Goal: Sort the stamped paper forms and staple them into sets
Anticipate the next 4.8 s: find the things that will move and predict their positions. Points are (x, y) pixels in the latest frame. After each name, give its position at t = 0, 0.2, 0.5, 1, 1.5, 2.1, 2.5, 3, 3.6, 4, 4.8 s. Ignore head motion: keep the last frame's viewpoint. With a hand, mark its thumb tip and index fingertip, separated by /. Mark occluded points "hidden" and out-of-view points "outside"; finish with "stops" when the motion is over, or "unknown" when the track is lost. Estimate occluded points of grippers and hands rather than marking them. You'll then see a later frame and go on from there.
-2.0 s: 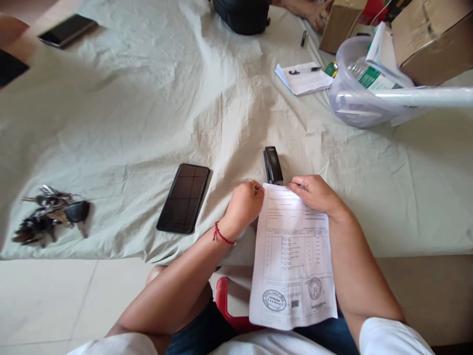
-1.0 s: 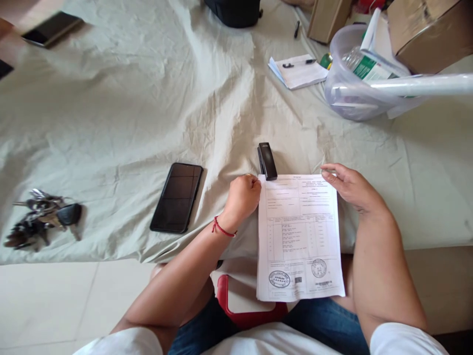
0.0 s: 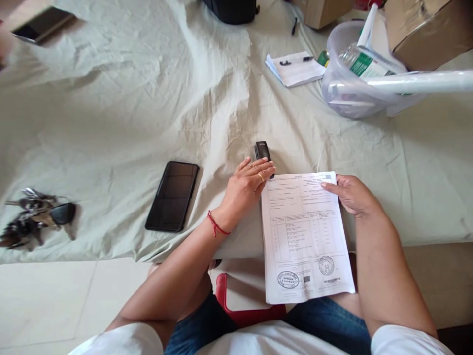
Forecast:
stack of stamped paper forms: (305, 236) (305, 236) (305, 236) (304, 237) (309, 243) (291, 214) (284, 191) (280, 172) (291, 160) (287, 163) (297, 158)
left hand: (265, 176)/(277, 171) (262, 176)/(277, 173) (249, 180)/(275, 175) (245, 188)/(275, 176) (251, 182)/(275, 174) (245, 160)/(254, 171) (260, 174)/(263, 186) (249, 167)/(255, 179) (263, 171)/(259, 177) (255, 176)/(250, 175) (245, 169)/(244, 172)
right hand: (316, 184)/(315, 186) (317, 185)/(317, 186) (316, 185)/(316, 186) (317, 187)/(316, 186) (315, 193)/(316, 191) (327, 176)/(322, 170) (317, 155)/(316, 150) (291, 172)/(295, 162) (308, 165)/(316, 154) (309, 163)/(317, 154) (331, 157)/(338, 147)

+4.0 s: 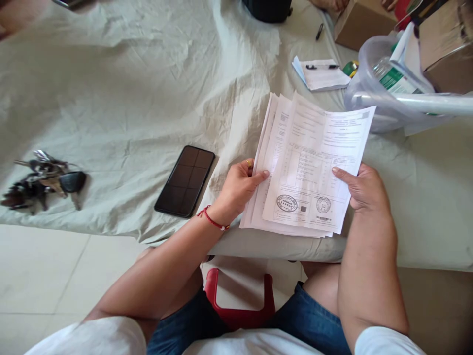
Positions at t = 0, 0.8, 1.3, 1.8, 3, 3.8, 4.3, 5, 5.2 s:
stack of stamped paper forms: (307, 165) (317, 161) (316, 165) (314, 166) (312, 167) (305, 172) (309, 171) stops
left hand: (275, 172)/(268, 171) (265, 164)/(262, 167) (265, 157)/(266, 166) (255, 169)/(258, 162) (257, 165)/(251, 173) (254, 168)/(248, 173) (256, 170)/(255, 165) (259, 170)/(256, 177) (257, 174)/(253, 169)
right hand: (327, 168)/(334, 160) (350, 165)/(358, 157) (349, 165)/(357, 160) (349, 167)/(352, 159) (337, 169)/(343, 161) (330, 170)/(334, 162) (338, 169)/(344, 159) (342, 166)/(346, 158) (343, 165)/(350, 156)

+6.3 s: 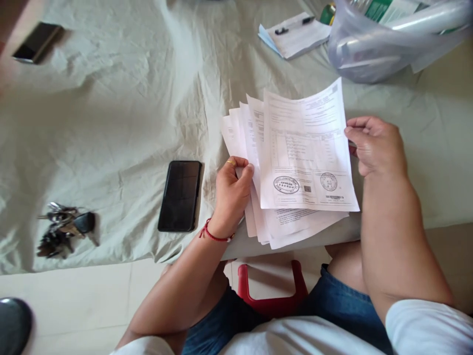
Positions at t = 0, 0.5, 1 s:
stack of stamped paper forms: (294, 164) (290, 167) (294, 175)
left hand: (251, 166)/(248, 169) (251, 173)/(246, 174) (250, 176)/(241, 182)
right hand: (341, 133)/(344, 127) (327, 147)/(328, 142) (322, 143)/(324, 137)

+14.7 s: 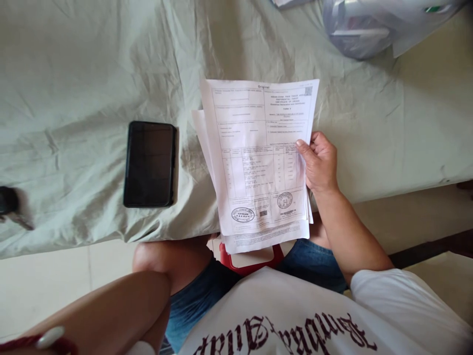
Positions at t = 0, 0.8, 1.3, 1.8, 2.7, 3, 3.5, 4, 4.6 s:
stack of stamped paper forms: (259, 166) (272, 154) (297, 148) (296, 153) (294, 152) (293, 153) (293, 150) stops
right hand: (296, 139)/(299, 143) (310, 133)/(313, 137) (333, 129)/(338, 129) (333, 134)/(337, 133) (328, 135)/(332, 129) stops

